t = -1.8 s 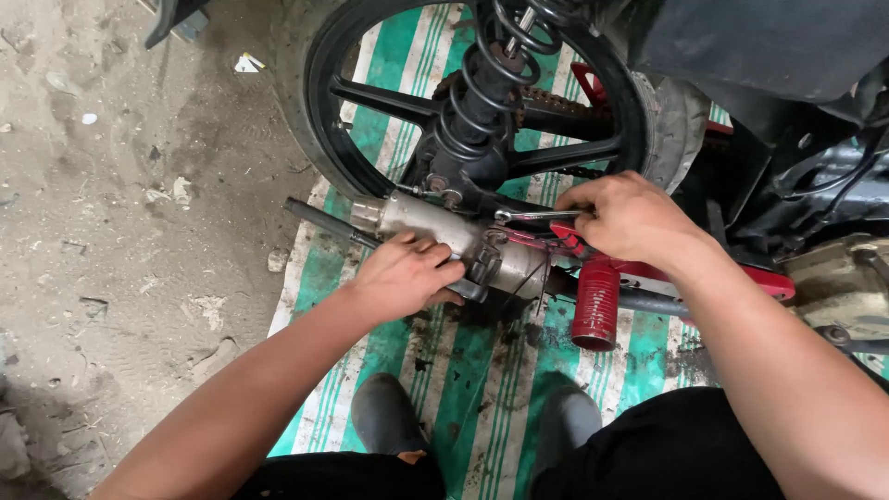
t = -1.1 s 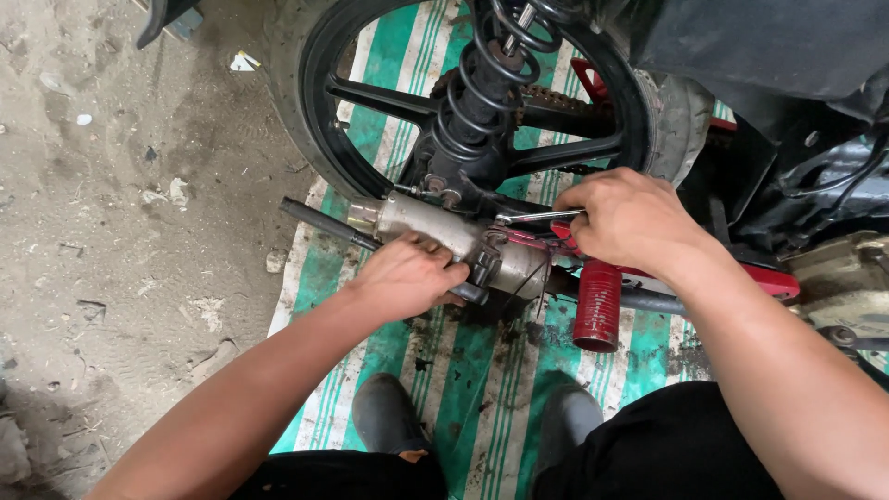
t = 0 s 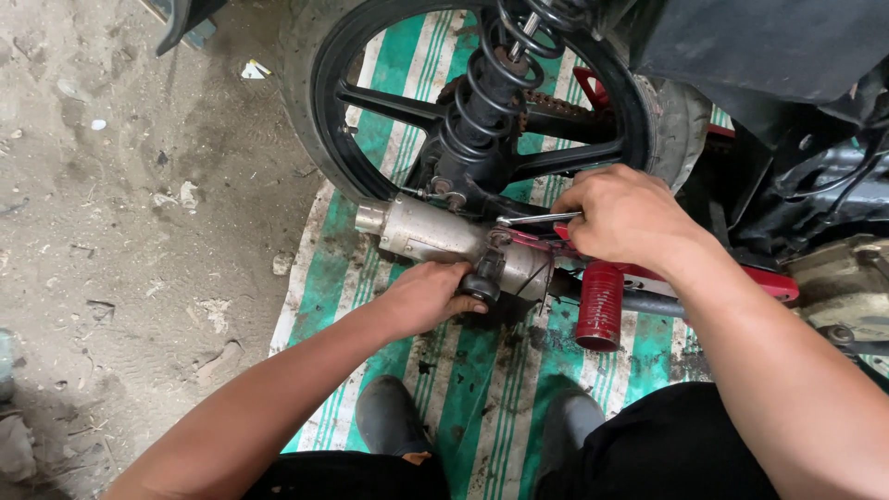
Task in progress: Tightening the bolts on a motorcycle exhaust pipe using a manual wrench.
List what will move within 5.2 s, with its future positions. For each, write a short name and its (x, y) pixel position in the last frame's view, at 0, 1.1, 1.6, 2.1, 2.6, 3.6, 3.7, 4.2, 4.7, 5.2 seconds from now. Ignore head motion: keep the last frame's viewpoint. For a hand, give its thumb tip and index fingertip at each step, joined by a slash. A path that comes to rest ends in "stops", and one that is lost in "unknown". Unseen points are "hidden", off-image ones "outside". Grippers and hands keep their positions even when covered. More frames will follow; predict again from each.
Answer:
black long-handled ratchet wrench: (469, 286) (470, 285) (418, 305) (398, 252) (392, 225) (395, 219) (397, 226) (394, 240) stops
silver combination wrench: (556, 217) (553, 216) (466, 199) (447, 186) (431, 185) (423, 196) (416, 191) (535, 127) (563, 174) (560, 181)
left hand: (482, 311)/(467, 282) (491, 305)/(470, 292) (493, 311)/(474, 288) (475, 301)/(466, 270) (459, 258)/(452, 259) (469, 255)/(462, 246) (469, 254)/(464, 249) (468, 281)/(468, 247) (471, 281)/(464, 247) (469, 278)/(461, 249)
right hand: (580, 222)/(565, 222) (578, 220)/(560, 220) (463, 202)/(458, 183) (442, 185)/(438, 172) (429, 191)/(421, 175) (424, 194)/(425, 190) (421, 190)/(422, 187) (521, 149)/(523, 128) (598, 155)/(599, 144) (598, 171)/(602, 157)

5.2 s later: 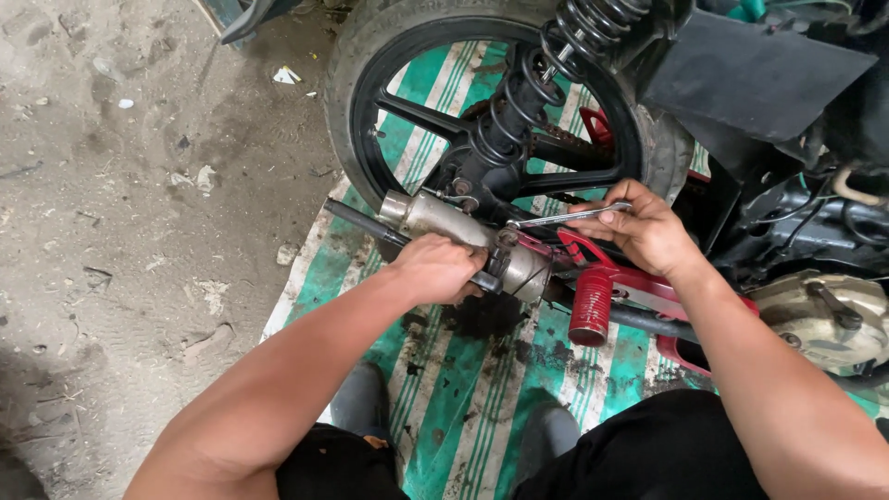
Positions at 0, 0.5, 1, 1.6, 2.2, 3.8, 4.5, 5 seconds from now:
silver combination wrench: (571, 215) (565, 213) (473, 181) (471, 189) (467, 181) hidden hidden hidden
right hand: (605, 212)/(610, 200) (595, 209)/(584, 203) (463, 187)/(472, 180) (476, 202)/(483, 200) (473, 197)/(476, 199) (704, 339)/(716, 372) outside unknown

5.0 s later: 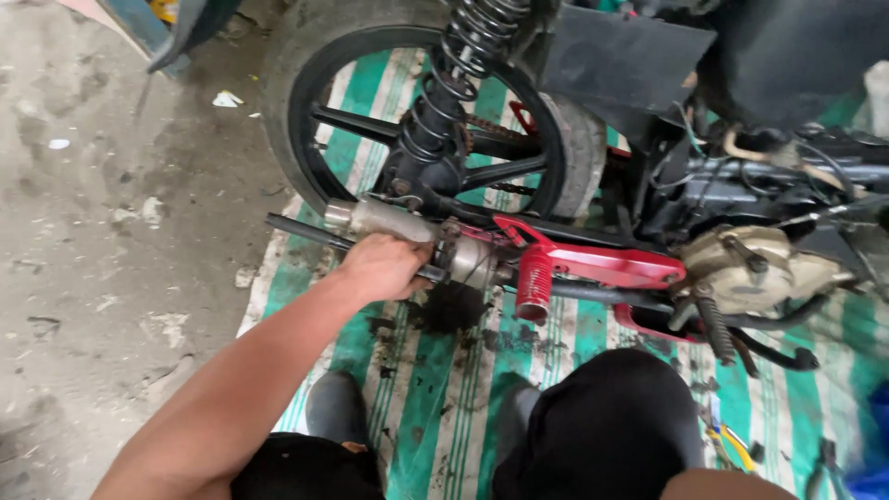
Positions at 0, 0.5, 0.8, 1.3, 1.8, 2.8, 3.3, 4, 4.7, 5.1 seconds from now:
silver combination wrench: hidden (580, 228) (511, 186) (495, 213) (489, 217) (508, 175) (493, 206) (478, 199) (390, 198) (406, 193)
left hand: (426, 284)/(425, 252) (426, 289)/(417, 259) (425, 292)/(417, 266) (424, 292)/(421, 264) (425, 291)/(414, 271) stops

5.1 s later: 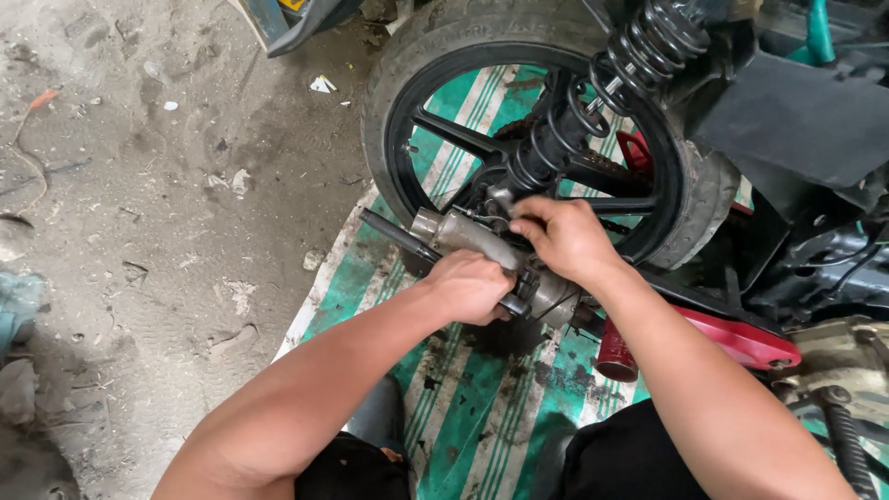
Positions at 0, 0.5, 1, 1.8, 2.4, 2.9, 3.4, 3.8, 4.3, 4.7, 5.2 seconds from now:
black long-handled ratchet wrench: (443, 261) (443, 264) (443, 264) (441, 252) (452, 253) (457, 256) (462, 254) (474, 258) (477, 264) stops
silver combination wrench: (514, 212) (492, 228) (492, 230) (608, 225) (542, 275) (546, 267) (556, 262) (560, 270) (689, 238) (648, 239) (638, 243)
left hand: (507, 315)/(493, 295) (505, 318)/(495, 293) (506, 316)/(492, 296) (496, 312)/(491, 286) (506, 307)/(499, 265) (523, 294)/(507, 264) (520, 286)/(511, 286) (532, 271)/(512, 269) (553, 287)/(518, 271) stops
right hand: (517, 228)/(520, 217) (506, 241)/(512, 242) (512, 241)/(510, 244) (590, 246)/(591, 254) (526, 294)/(541, 304) (522, 282)/(540, 283) (525, 275)/(542, 285) (540, 281)/(556, 284) (676, 234)/(673, 242) (629, 232)/(632, 264) (622, 243)/(610, 236)

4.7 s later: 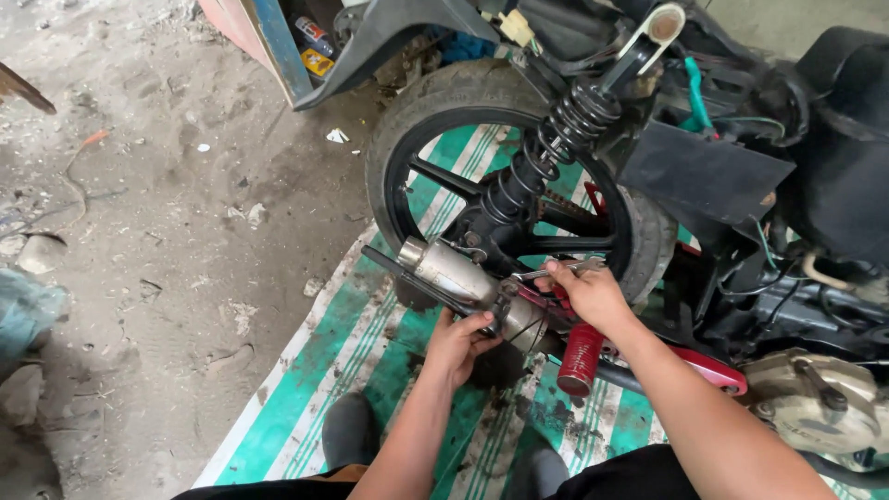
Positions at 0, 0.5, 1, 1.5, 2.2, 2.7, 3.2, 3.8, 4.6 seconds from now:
black long-handled ratchet wrench: (428, 289) (426, 293) (428, 296) (429, 298) (425, 282) (427, 293) (453, 268) (509, 288) (488, 276)
left hand: (492, 317)/(468, 303) (490, 317)/(468, 304) (488, 318)/(469, 307) (484, 316)/(468, 306) (492, 321)/(467, 306) (484, 309)/(467, 305) (497, 324)/(476, 309) (508, 332)/(485, 306) (509, 328)/(480, 301)
right hand: (540, 263)/(550, 294) (541, 275)/(535, 271) (544, 278)/(536, 269) (550, 279)/(539, 272) (540, 273)/(539, 278) stops

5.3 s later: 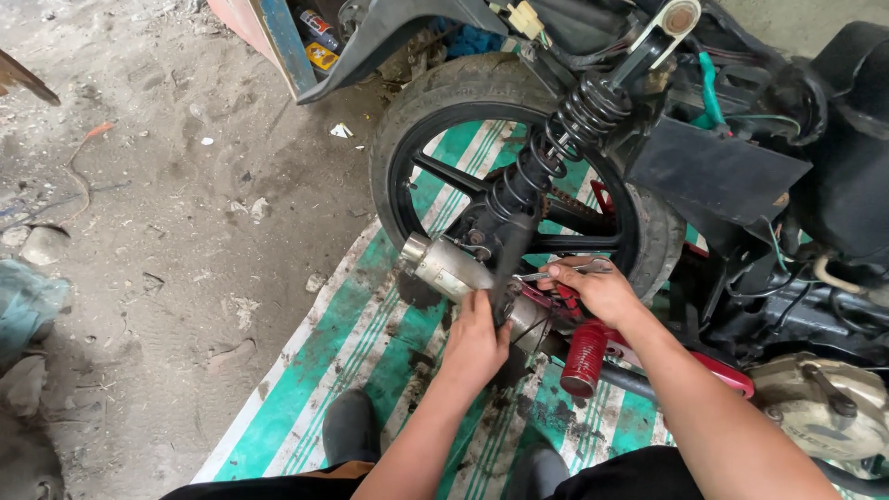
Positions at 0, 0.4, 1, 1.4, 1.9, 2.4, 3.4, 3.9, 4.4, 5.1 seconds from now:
black long-handled ratchet wrench: (510, 267) (443, 268) (444, 269) (546, 280) (436, 280) (551, 291) (584, 323) (571, 355) (435, 279) (428, 274)
left hand: (511, 326)/(487, 295) (508, 312)/(480, 294) (512, 310)/(487, 297) (522, 328)/(503, 298) (498, 301)/(483, 296) (521, 330)/(505, 301) (518, 339)/(512, 305) (521, 341)/(498, 311) (496, 304)/(490, 305) (499, 309)/(482, 305)

